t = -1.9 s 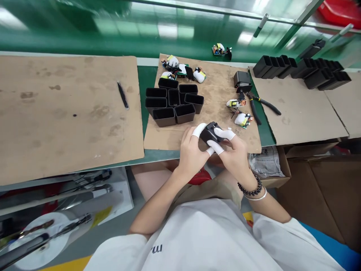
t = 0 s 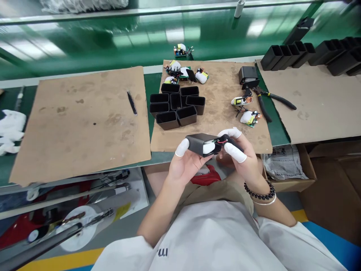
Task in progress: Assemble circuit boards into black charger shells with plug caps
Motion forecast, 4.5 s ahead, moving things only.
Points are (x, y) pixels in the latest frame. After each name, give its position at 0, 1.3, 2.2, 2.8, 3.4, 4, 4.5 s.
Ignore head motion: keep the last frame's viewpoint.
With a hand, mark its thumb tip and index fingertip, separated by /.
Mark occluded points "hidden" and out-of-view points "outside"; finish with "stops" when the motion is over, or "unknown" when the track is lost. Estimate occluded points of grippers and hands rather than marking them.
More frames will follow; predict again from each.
black charger shell: (200, 145) (257, 22) stops
black charger shell: (167, 120) (167, 120) (167, 120) (175, 121) (181, 134) (190, 138) (191, 151)
circuit board with plug cap: (182, 51) hidden (225, 133) (224, 127) (228, 139) (225, 142) (206, 180)
left hand: (187, 134)/(204, 138) (179, 141)/(181, 136) (180, 141)/(178, 133) (177, 132)/(165, 123) (194, 140)/(178, 117) (198, 147)/(189, 125) (194, 156)/(196, 130)

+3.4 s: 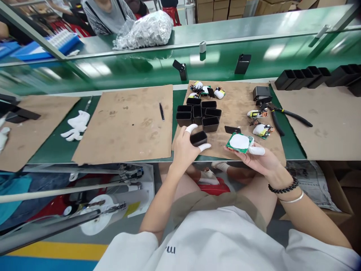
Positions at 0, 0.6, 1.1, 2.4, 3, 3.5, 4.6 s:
black charger shell: (198, 139) (206, 142) (207, 150) (211, 155) (215, 169) (215, 149) (225, 140)
circuit board with plug cap: (239, 142) (236, 140) (223, 156) (222, 158) (221, 163) (220, 148) hidden
left hand: (208, 145)/(197, 125) (211, 151)/(206, 131) (210, 155)/(213, 134) (212, 156)/(218, 139) (224, 188)/(223, 157) (222, 157)/(217, 137) (193, 150)/(187, 136)
right hand: (242, 148)/(237, 140) (228, 151)/(231, 133) (221, 162)/(225, 145) (222, 163)/(221, 148) (232, 154)/(232, 130) (229, 147)/(225, 141) (224, 146)/(222, 139)

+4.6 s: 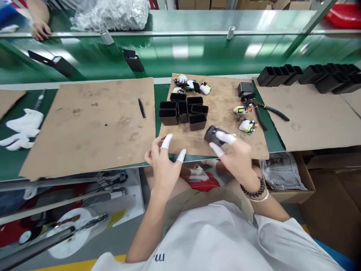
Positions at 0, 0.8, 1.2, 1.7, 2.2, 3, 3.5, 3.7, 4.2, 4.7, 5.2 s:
black charger shell: (214, 136) hidden hidden hidden hidden hidden (185, 37) (208, 30) (201, 38) (191, 48) (191, 48)
circuit board with plug cap: (205, 89) (205, 89) (205, 89) (205, 89) (205, 89) (205, 89) (205, 89) (205, 89) (205, 89) (209, 91) (231, 93)
left hand: (181, 148)/(173, 134) (221, 157)/(208, 137) (220, 155)/(211, 138) (209, 152)/(198, 129) (214, 156)/(204, 135) (208, 139)/(182, 120) (188, 134)/(181, 122) (190, 135)/(186, 125) (192, 136)/(187, 125) (192, 136)/(186, 122) (199, 128)/(199, 127)
right hand: (213, 143)/(211, 135) (227, 147)/(219, 145) (226, 148)/(220, 143) (215, 137)/(218, 133) (221, 143)/(219, 139) (199, 144)/(186, 127) (211, 70)/(219, 57) (215, 46)/(217, 39) (207, 70)/(200, 63) (214, 97)/(213, 94) (226, 100)/(221, 97)

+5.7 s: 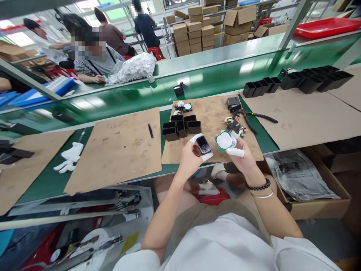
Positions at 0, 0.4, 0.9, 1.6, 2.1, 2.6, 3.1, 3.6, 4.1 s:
black charger shell: (202, 145) (203, 145) (211, 151) (210, 148) (209, 148) (209, 151) stops
circuit board with plug cap: (225, 140) (241, 138) (240, 142) (223, 149) (223, 148) (223, 151) (224, 152) (220, 152) (217, 152)
left hand: (212, 153)/(202, 134) (217, 151)/(200, 135) (217, 163)/(199, 138) (202, 155)/(212, 133) (207, 154)/(215, 133) (209, 155)/(218, 134) (208, 154)/(218, 136) (207, 155)/(216, 136) (212, 155)/(215, 137)
right hand: (224, 150)/(225, 134) (250, 140)/(229, 134) (241, 146)/(235, 139) (220, 159)/(223, 140) (218, 160)/(222, 138) (222, 162)/(224, 138) (222, 165)/(223, 140) (220, 163)/(220, 141) (214, 160)/(217, 137)

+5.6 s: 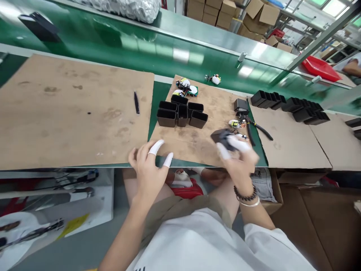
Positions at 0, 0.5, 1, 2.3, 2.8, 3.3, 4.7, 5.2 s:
black charger shell: (222, 138) (205, 156) (195, 155) hidden (192, 64) stops
black charger shell: (166, 117) (166, 117) (166, 117) (166, 117) (170, 129) (176, 142) (201, 142) (211, 152)
circuit board with plug cap: (215, 79) (215, 79) (215, 79) (183, 64) (242, 139) (237, 160) (230, 151) (234, 162)
left hand: (168, 152)/(164, 142) (216, 166)/(208, 136) (194, 152)/(196, 138) (168, 143)/(167, 133) (174, 128)/(175, 129) (185, 147)/(163, 118) (199, 155)/(200, 128) (202, 160)/(217, 139)
right hand: (217, 144)/(221, 139) (213, 150)/(204, 153) (217, 155)/(213, 150) (187, 72)/(185, 65) (244, 142)/(238, 130) (236, 165)/(233, 151) (221, 161)/(227, 144) (218, 174)/(229, 151)

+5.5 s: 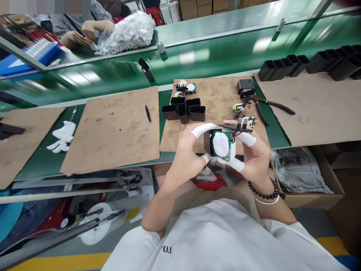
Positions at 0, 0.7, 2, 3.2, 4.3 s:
black charger shell: (209, 142) (210, 146) (209, 153) (209, 162) (209, 136)
circuit board with plug cap: (221, 145) (223, 149) (218, 155) (210, 157) hidden
left hand: (207, 149)/(215, 127) (209, 154)/(217, 131) (205, 157)/(214, 135) (213, 179)/(215, 147) (185, 147)/(179, 135)
right hand: (215, 164)/(226, 134) (220, 162)/(229, 134) (216, 168)/(220, 140) (217, 145)/(214, 139) (212, 139)/(211, 137)

